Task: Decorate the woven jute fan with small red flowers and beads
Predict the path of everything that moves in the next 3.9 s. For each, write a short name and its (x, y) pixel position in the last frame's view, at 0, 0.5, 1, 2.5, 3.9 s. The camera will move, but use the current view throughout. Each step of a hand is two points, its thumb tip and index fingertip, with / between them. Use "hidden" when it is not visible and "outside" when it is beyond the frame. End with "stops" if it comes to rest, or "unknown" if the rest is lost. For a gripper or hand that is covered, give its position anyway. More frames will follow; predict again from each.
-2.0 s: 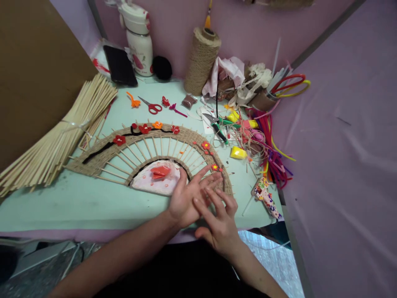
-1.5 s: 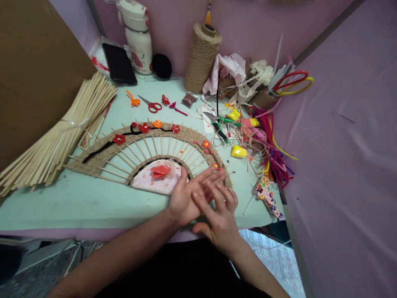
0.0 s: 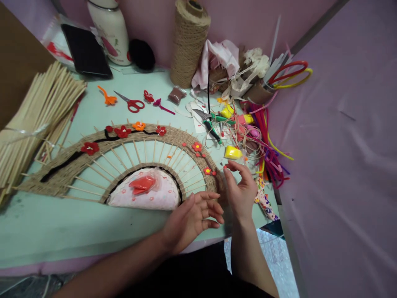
small red clay bead: (225, 168) (222, 163) (223, 161) (211, 158) (212, 162)
left hand: (196, 192)/(218, 197) (204, 200)/(219, 199) (206, 201)/(218, 200) (205, 203)/(217, 200) (206, 205)/(218, 201)
right hand: (227, 170)/(227, 163) (224, 166)/(225, 158) (225, 163)/(226, 156) (215, 160)/(215, 153) (216, 165)/(215, 159)

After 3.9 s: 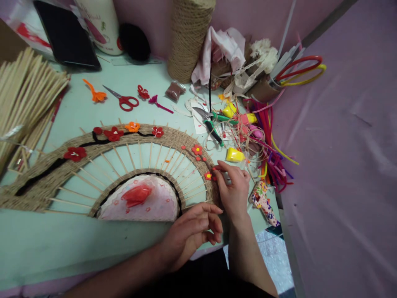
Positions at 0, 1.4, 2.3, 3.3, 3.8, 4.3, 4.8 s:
left hand: (208, 220)/(220, 213) (227, 233)/(226, 228) (274, 255)/(248, 265) (252, 284)/(235, 280) (257, 259)/(252, 260) (262, 278)/(233, 262) (261, 241)/(245, 213)
right hand: (218, 170)/(217, 163) (235, 228)/(234, 217) (246, 218)/(242, 211) (244, 203)/(241, 196) (240, 199)/(233, 194) (242, 195)/(236, 189) (252, 211)/(248, 201)

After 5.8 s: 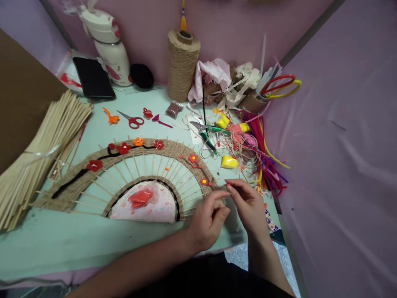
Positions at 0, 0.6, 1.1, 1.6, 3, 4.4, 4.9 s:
small red clay bead: (226, 184) (218, 173) (238, 171) (239, 171) hidden hidden (208, 172)
left hand: (228, 206)/(228, 195) (233, 215)/(236, 207) (233, 214)/(236, 216) (234, 214)/(231, 217) (233, 206)/(232, 210) (234, 209)/(234, 212) (235, 209)/(235, 212)
right hand: (227, 187)/(226, 183) (221, 174)/(221, 172) (238, 173)/(241, 168) (244, 170)/(244, 167) (221, 172)/(218, 175) (218, 171)/(218, 179) (212, 173)/(208, 173)

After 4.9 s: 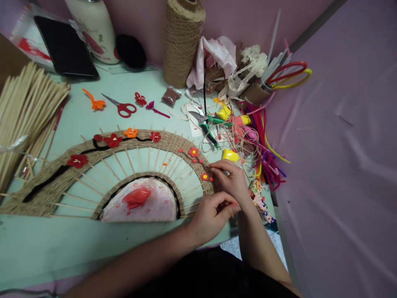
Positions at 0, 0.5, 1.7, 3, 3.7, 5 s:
left hand: (239, 206)/(238, 209) (239, 205)/(237, 208) (239, 205)/(237, 209) (239, 206)/(238, 211) (235, 199)/(234, 206) (232, 199)/(229, 203)
right hand: (214, 168)/(209, 168) (211, 167)/(208, 170) (214, 167)/(209, 164) (211, 174)/(207, 169) (231, 175)/(223, 171) (210, 166)/(205, 167)

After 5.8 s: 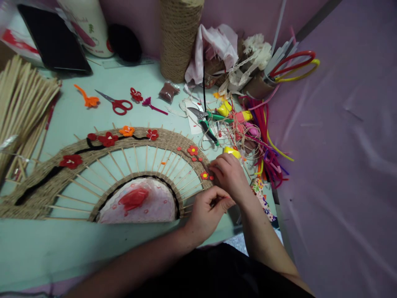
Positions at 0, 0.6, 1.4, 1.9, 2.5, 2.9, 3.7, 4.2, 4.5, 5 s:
right hand: (211, 166)/(209, 167) (211, 168)/(210, 170) (211, 168)/(207, 169) (213, 170)/(206, 167) (215, 168)/(210, 165) (214, 163)/(212, 165) (237, 168)/(233, 166) (236, 168)/(231, 167) (231, 173)/(235, 173) (229, 174)/(234, 175)

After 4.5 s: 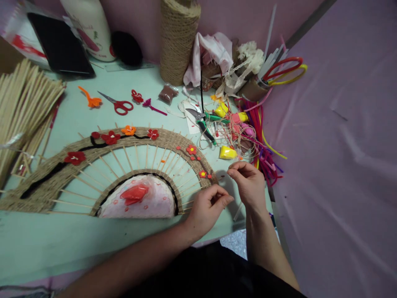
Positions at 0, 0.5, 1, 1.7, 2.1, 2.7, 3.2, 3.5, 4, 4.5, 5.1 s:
small red clay bead: (228, 171) (226, 172) (218, 168) (207, 164) (206, 165) hidden hidden hidden hidden hidden hidden
left hand: (232, 197)/(227, 201) (231, 196)/(228, 201) (232, 197)/(228, 201) (232, 197)/(229, 201) (232, 196)/(228, 201) (232, 197)/(228, 201) (233, 197)/(228, 201) (232, 197)/(228, 201) (232, 197)/(228, 201) (214, 176)/(218, 190) (219, 181)/(219, 192)
right hand: (227, 169)/(231, 170) (225, 171)/(230, 172) (219, 169)/(220, 169) (210, 165)/(209, 167) (208, 166)/(208, 168) (216, 167)/(211, 167) (208, 166)/(204, 166) (214, 166)/(207, 165) (211, 166)/(206, 165) (222, 181)/(213, 175) (222, 188)/(216, 177)

